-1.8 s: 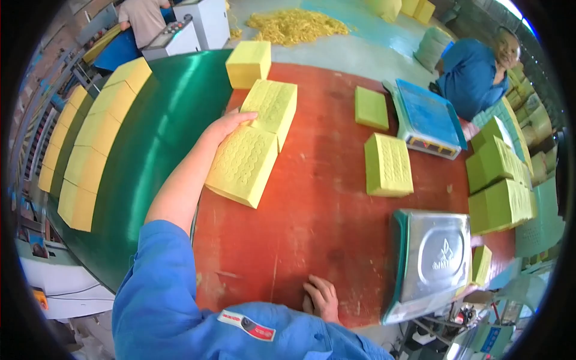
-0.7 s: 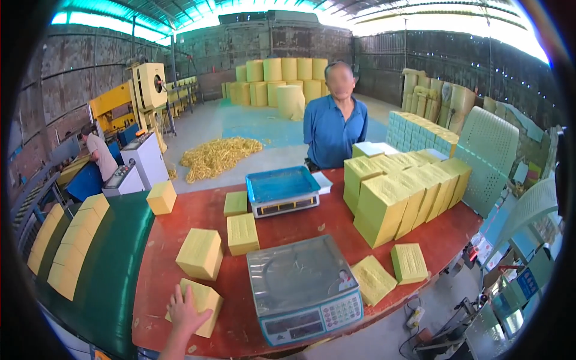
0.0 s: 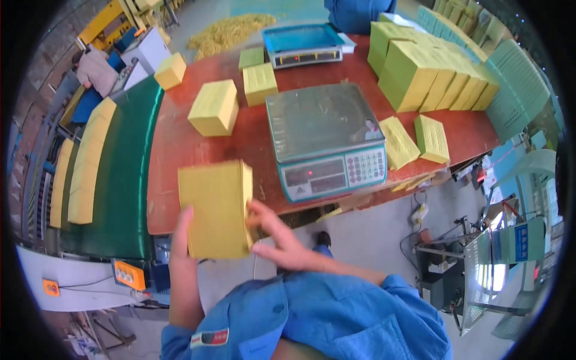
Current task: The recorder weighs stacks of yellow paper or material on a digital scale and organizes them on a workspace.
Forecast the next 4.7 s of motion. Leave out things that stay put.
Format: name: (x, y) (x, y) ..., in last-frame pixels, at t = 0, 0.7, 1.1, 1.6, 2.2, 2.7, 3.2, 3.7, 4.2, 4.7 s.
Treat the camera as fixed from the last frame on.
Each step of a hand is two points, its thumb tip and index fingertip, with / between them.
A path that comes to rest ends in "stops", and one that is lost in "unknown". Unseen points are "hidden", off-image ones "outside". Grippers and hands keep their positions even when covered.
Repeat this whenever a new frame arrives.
thick yellow paper stack: (216, 209) (329, 106) (323, 106) (329, 109) stops
thick yellow paper stack: (214, 108) (214, 108) (216, 115) (213, 179) (194, 218) (191, 230) (192, 232) (210, 161) (323, 65) (318, 76)
left hand: (190, 208)/(206, 197) (287, 117)/(304, 123) (226, 101)/(202, 84) (215, 201)/(224, 166) (167, 239)/(189, 229) (173, 243)/(186, 228) (177, 245)/(187, 232) (167, 170)/(188, 153) (310, 36)/(313, 52) (307, 46)/(303, 59)
right hand: (253, 249)/(249, 215) (347, 126)/(343, 93) (340, 138)/(334, 105) (222, 169)/(218, 143) (199, 212)/(204, 201) (202, 225)/(205, 210) (203, 225)/(207, 213) (256, 155)/(254, 144) (357, 73)/(344, 73) (349, 79)/(338, 82)

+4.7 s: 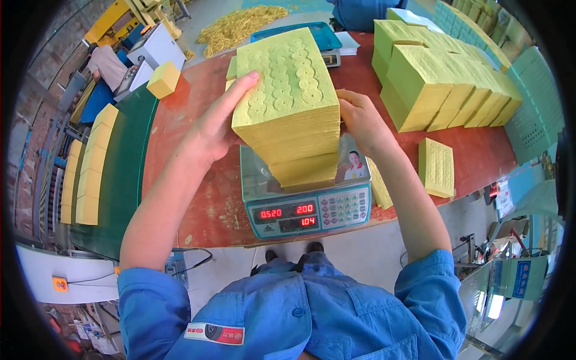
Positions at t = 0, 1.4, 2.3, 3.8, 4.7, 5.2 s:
thick yellow paper stack: (304, 168) (304, 168) (304, 166) (304, 148) stops
left hand: (253, 72)/(268, 78) (217, 97)/(251, 98) (261, 132)/(267, 121) (208, 251)/(205, 240) (435, 191)/(440, 178) (441, 182)/(440, 178)

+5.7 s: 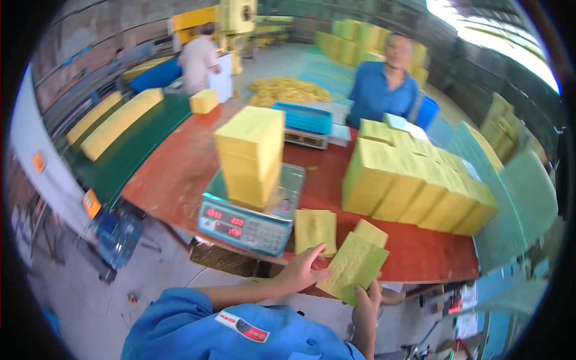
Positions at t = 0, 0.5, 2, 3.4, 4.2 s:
thick yellow paper stack: (253, 183) (253, 183) (253, 183) (234, 199) (260, 219)
thick yellow paper stack: (250, 142) (250, 142) (250, 142) (239, 150) (252, 169)
thin bunch of yellow paper sheets: (354, 268) (257, 113) hidden (252, 141) (248, 161)
left hand: (328, 267)/(326, 251) (235, 108)/(232, 119) (168, 192)/(167, 198) (236, 129)/(246, 143) (240, 148)/(250, 163)
right hand: (356, 286)/(359, 272) (273, 133)/(281, 115) (310, 227)/(306, 220) (280, 173)/(277, 174) (272, 233)/(264, 226)

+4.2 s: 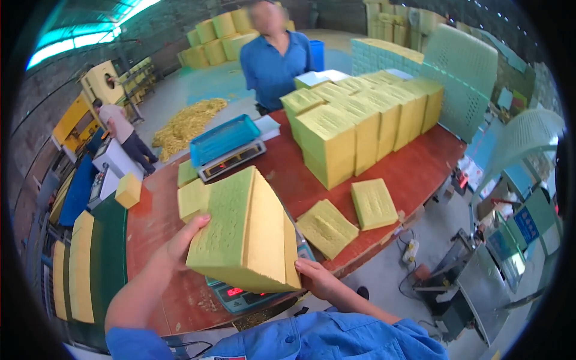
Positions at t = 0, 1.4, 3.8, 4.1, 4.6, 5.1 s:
thick yellow paper stack: (279, 261) (440, 131) (441, 120) stops
thick yellow paper stack: (239, 229) (442, 106) (446, 103) stops
thin bunch of yellow paper sheets: (219, 219) (440, 101) hidden hidden hidden hidden
left hand: (205, 216)/(223, 220) (443, 102)/(437, 112) outside outside (87, 283)/(94, 280) (106, 207)/(98, 209)
right hand: (295, 260)/(281, 259) (413, 176)/(414, 169) (253, 310)/(240, 316) (210, 321)/(201, 326) (179, 311)/(172, 296) (182, 313)/(180, 302)

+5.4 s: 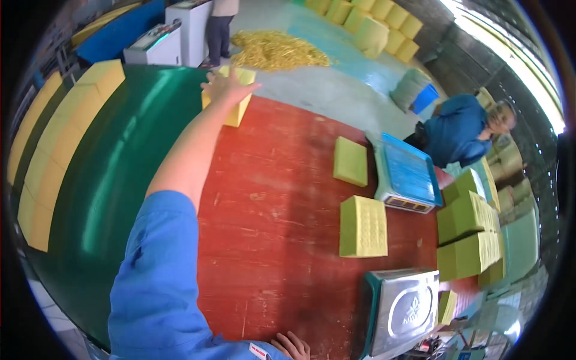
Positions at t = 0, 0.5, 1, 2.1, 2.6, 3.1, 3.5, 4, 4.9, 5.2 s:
thick yellow paper stack: (229, 95) (223, 96) (238, 186) outside outside outside outside outside outside outside
left hand: (255, 87)/(230, 67) (223, 100)/(212, 76) (247, 196)/(238, 151) outside outside outside outside outside outside outside
right hand: outside/(275, 341) (273, 355)/(276, 339) (266, 350)/(267, 337) outside outside outside outside/(277, 359) outside outside outside

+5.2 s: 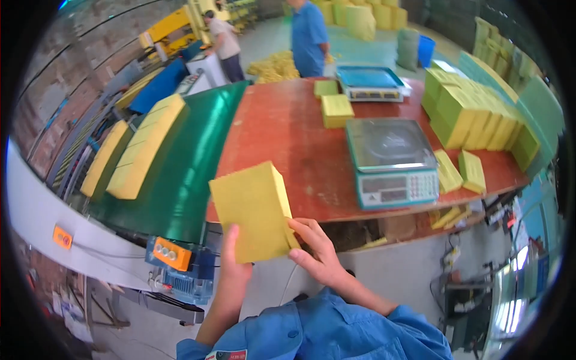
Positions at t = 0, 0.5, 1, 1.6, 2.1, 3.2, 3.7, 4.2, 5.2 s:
thick yellow paper stack: (254, 212) (401, 138) (393, 124) (391, 129) stops
left hand: (234, 229)/(241, 215) (375, 138)/(393, 136) (369, 139)/(388, 134) (174, 267)/(175, 262) (186, 273)/(172, 260) (185, 273)/(176, 263) (185, 272)/(175, 262) (186, 273)/(175, 262) (181, 278)/(172, 266)
right hand: (288, 253)/(291, 221) (408, 168)/(416, 136) (406, 130)/(401, 107) (359, 166)/(347, 144) (287, 213)/(283, 200) (288, 215)/(285, 202) (289, 214)/(285, 202) (288, 215)/(284, 203) (285, 216)/(281, 205)

